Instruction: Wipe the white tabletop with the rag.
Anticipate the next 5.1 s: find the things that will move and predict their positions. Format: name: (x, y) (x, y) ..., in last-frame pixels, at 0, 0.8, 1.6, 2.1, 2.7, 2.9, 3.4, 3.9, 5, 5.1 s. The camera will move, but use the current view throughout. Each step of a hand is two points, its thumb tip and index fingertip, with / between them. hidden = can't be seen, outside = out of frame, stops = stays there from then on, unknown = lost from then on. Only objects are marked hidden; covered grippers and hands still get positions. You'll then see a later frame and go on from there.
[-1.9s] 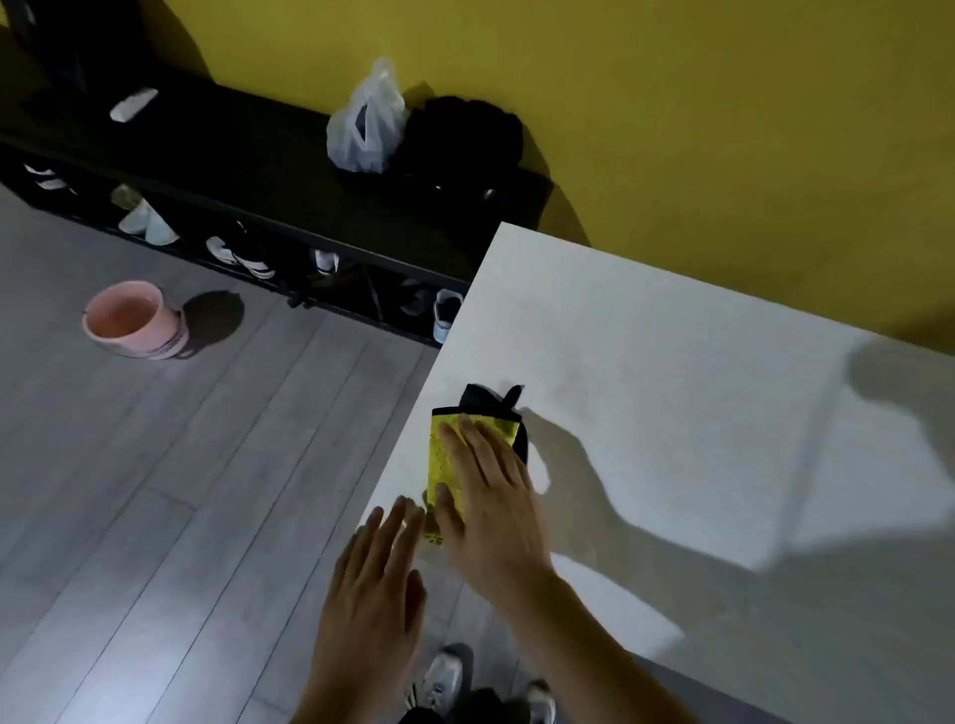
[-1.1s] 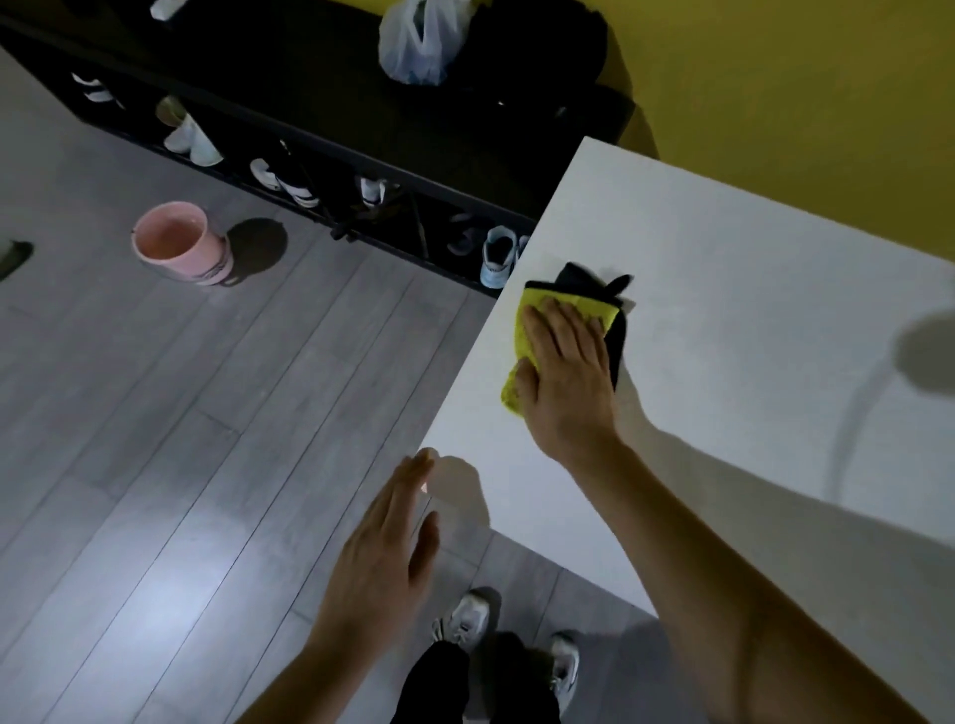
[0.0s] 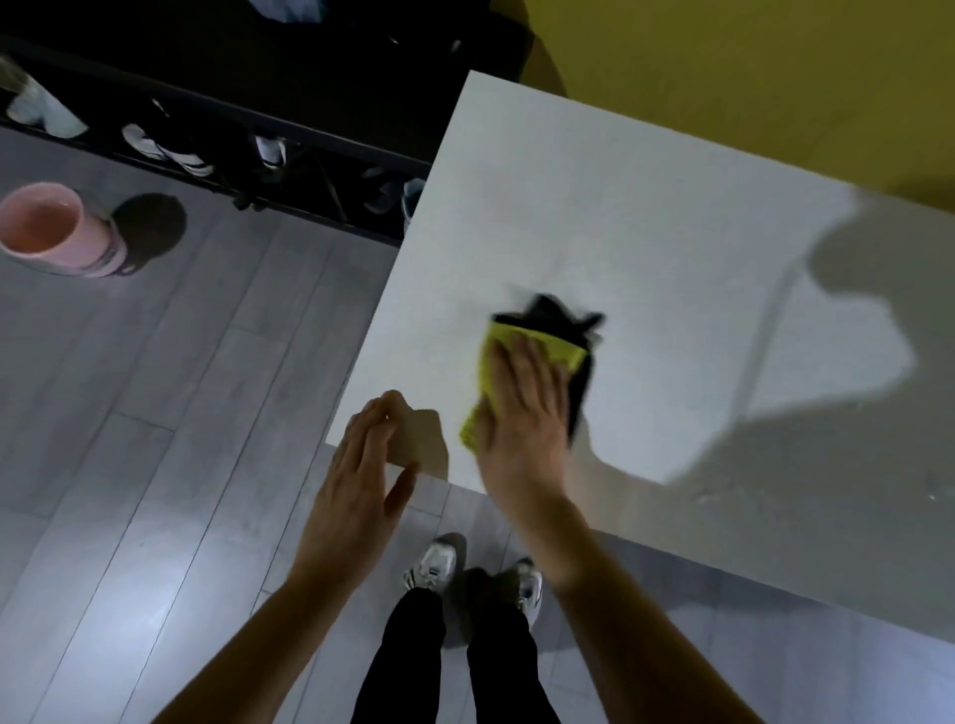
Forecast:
yellow and black rag: (533, 373) (652, 316) (670, 241) (466, 158) (495, 117) (605, 127) (565, 135) (704, 219) (651, 282) (562, 261)
left hand: (418, 467)/(393, 406) (451, 349)/(437, 302) (471, 305)/(468, 259) (477, 282)/(471, 241) (476, 283)/(475, 239) (474, 282)/(474, 238) (471, 284)/(474, 234) (465, 279)/(475, 233) (398, 422)/(398, 366) (397, 425)/(396, 366)
right hand: (492, 397)/(502, 346) (606, 319)/(631, 280) (638, 259)/(655, 217) (454, 186)/(433, 148) (471, 131)/(465, 92) (572, 136)/(587, 98) (524, 147)/(544, 104) (668, 236)/(687, 202) (602, 289)/(634, 251) (515, 277)/(539, 230)

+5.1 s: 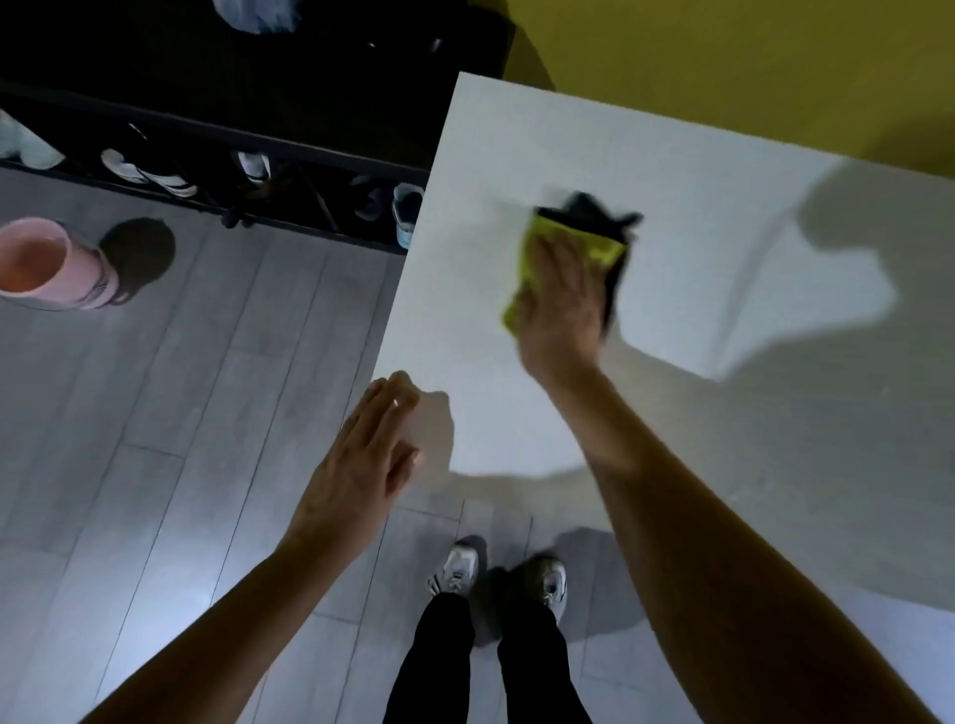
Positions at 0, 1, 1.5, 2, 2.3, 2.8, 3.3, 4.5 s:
yellow and black rag: (570, 269) (450, 379) (606, 435) (906, 528) (734, 470) outside (735, 413) (940, 361)
left hand: (417, 453)/(411, 392) (376, 419)/(380, 384) (498, 442)/(503, 402) (640, 469)/(650, 414) (625, 470)/(641, 400) (643, 463)/(657, 404) (632, 449)/(631, 397) (644, 364)/(676, 309)
right hand: (524, 289)/(544, 239) (405, 410)/(406, 366) (569, 476)/(582, 433) (863, 532)/(901, 486) (686, 486)/(692, 446) outside (707, 452)/(694, 397) (898, 368)/(913, 327)

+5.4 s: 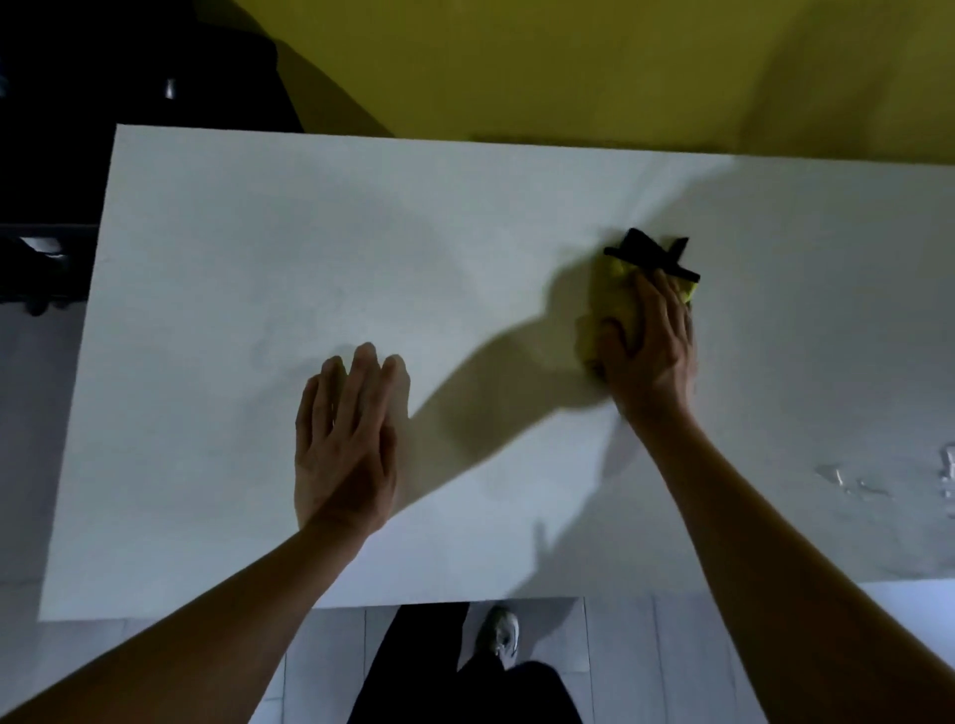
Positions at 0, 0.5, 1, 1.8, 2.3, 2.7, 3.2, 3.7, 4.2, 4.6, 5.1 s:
yellow and black rag: (642, 300) (487, 260) (664, 214) (714, 186) (506, 206) (690, 270) (559, 423) (839, 480) (695, 485) (926, 493) (727, 375)
left hand: (379, 420)/(379, 358) (411, 331)/(401, 281) (406, 332)/(404, 276) (411, 332)/(406, 279) (417, 335)/(412, 281) (410, 339)/(409, 280) (417, 340)/(413, 284) (636, 461)/(637, 404) (637, 460)/(630, 401) (644, 457)/(638, 399) (620, 449)/(620, 394)
right hand: (609, 322)/(639, 278) (465, 292)/(456, 249) (641, 219)/(652, 190) (687, 185)/(694, 153) (496, 248)/(475, 203) (651, 289)/(660, 249) (535, 461)/(525, 413) (813, 495)/(827, 448) (645, 520)/(662, 470) (887, 497)/(918, 450) (710, 416)/(700, 360)

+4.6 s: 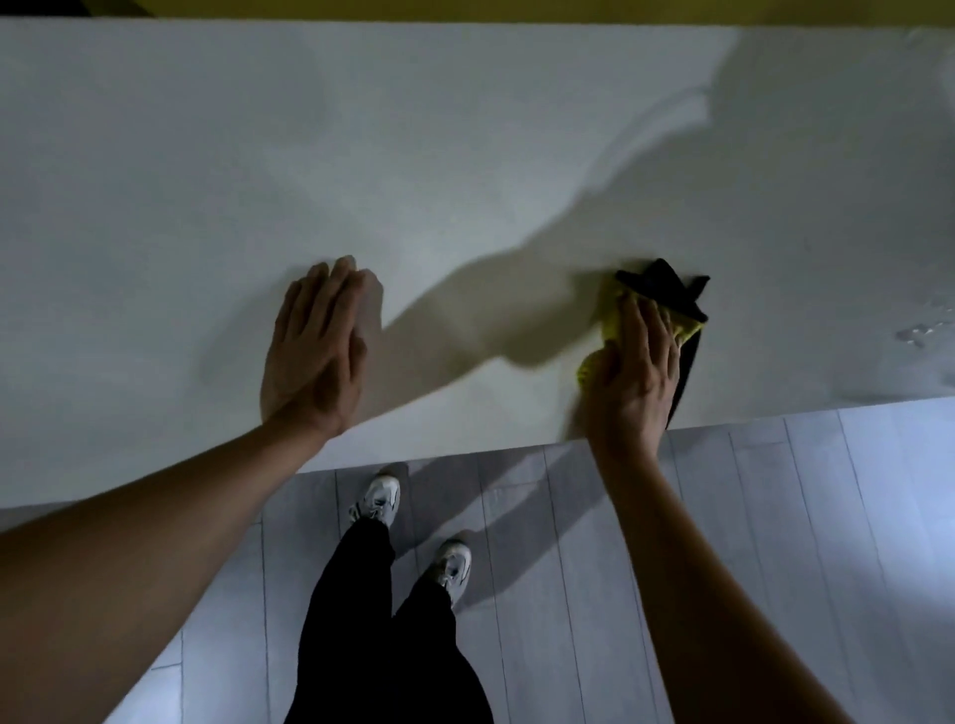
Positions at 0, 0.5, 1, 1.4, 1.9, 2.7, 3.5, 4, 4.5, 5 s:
yellow and black rag: (648, 339) (441, 237) (513, 220) (508, 187) (490, 145) (434, 71) (432, 35) (658, 30) (476, 64) (579, 113)
left hand: (354, 325)/(354, 270) (345, 325)/(336, 266) (350, 323)/(342, 264) (361, 295)/(353, 240) (381, 178)/(368, 121) (384, 162)/(372, 110) (380, 160)/(360, 112) (383, 160)/(363, 112) (379, 170)/(362, 109) (380, 168)/(365, 108)
right hand: (615, 349)/(641, 298) (431, 282)/(413, 223) (477, 254)/(483, 204) (482, 222)/(478, 180) (454, 171)/(459, 134) (406, 107)/(401, 71) (401, 29)/(399, 15) (641, 11)/(641, 12) (462, 105)/(450, 58) (550, 135)/(556, 97)

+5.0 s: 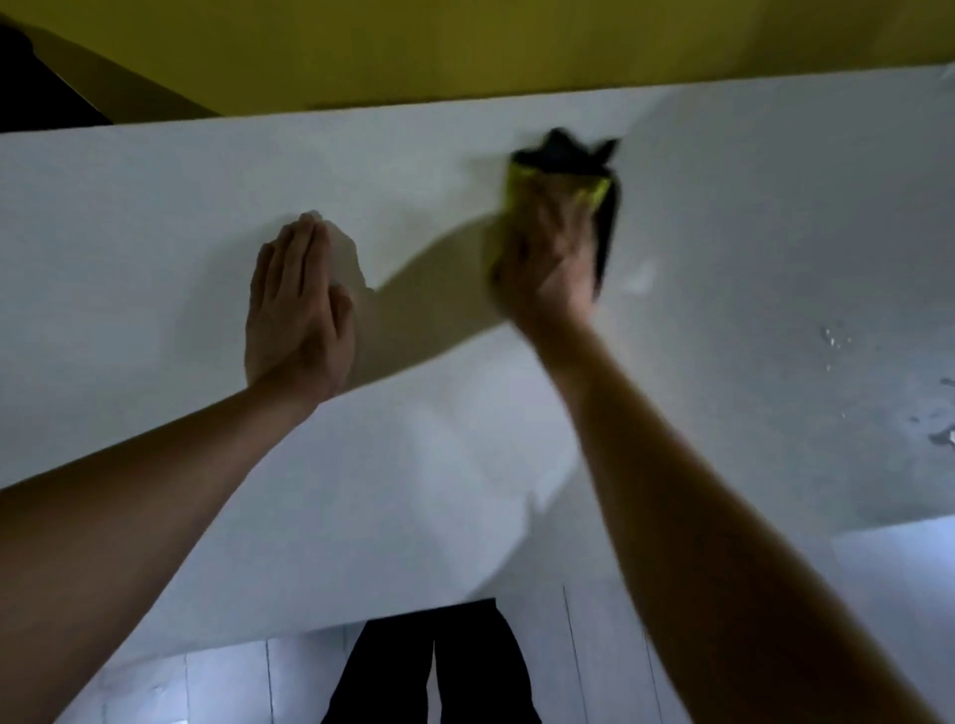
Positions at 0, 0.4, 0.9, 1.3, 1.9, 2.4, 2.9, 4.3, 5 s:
yellow and black rag: (557, 212) (525, 363) (497, 467) (634, 474) (724, 479) (930, 467) (712, 476) (772, 376) (801, 321)
left hand: (331, 290)/(311, 222) (332, 292)/(313, 228) (421, 405)/(427, 348) (547, 483)/(547, 423) (625, 488)/(613, 422) (620, 482)/(616, 419) (626, 486)/(612, 420) (645, 423)/(629, 359) (638, 416)/(621, 355)
right hand: (523, 239)/(529, 193) (500, 408)/(496, 350) (453, 508)/(449, 452) (606, 506)/(603, 457) (675, 500)/(691, 451) (891, 479)/(896, 442) (675, 524)/(661, 473) (729, 407)/(728, 360) (762, 347)/(764, 296)

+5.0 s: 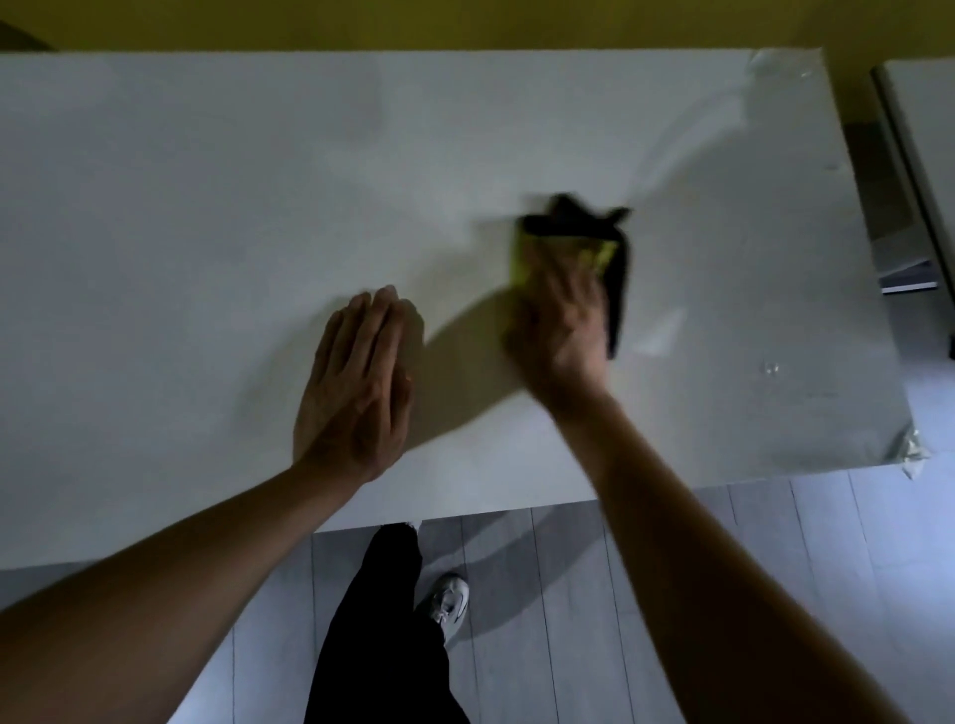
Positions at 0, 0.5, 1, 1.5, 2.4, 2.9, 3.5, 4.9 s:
yellow and black rag: (569, 276) (669, 220) (566, 212) (628, 159) (630, 103) (461, 62) (463, 87) (626, 319)
left hand: (401, 364)/(390, 303) (393, 345)/(387, 297) (388, 213)/(378, 150) (381, 208)/(374, 146) (386, 210)/(378, 147) (386, 206)/(376, 152) (390, 210)/(382, 150) (405, 232)/(418, 181)
right hand: (530, 301)/(538, 252) (634, 231)/(650, 187) (523, 235)/(542, 181) (593, 177)/(612, 125) (587, 105)/(606, 62) (435, 83)/(422, 41) (435, 125)/(423, 74) (579, 341)/(604, 287)

